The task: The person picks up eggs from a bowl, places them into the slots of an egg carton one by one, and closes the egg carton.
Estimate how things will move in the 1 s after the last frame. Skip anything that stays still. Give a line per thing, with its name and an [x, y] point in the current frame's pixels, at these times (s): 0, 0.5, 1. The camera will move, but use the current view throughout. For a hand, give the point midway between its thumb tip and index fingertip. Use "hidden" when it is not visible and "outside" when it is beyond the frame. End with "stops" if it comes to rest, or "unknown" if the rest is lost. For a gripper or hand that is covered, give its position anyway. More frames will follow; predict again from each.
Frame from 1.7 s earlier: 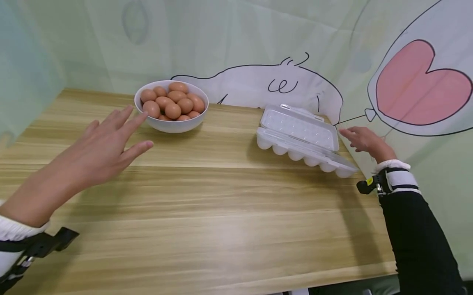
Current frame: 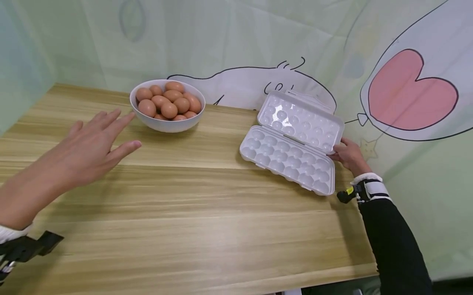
right hand: [323, 144] [326, 139] [330, 127]

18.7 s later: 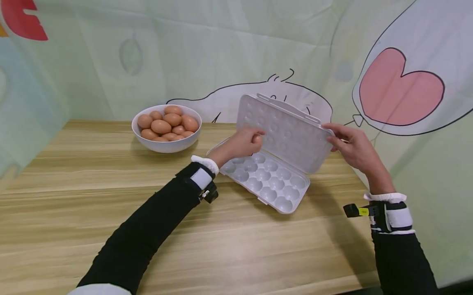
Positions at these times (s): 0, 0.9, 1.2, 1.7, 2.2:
brown egg: [257, 140] [261, 153] [261, 154] stops
left hand: [253, 140] [255, 152] [255, 155] [257, 152] [243, 142]

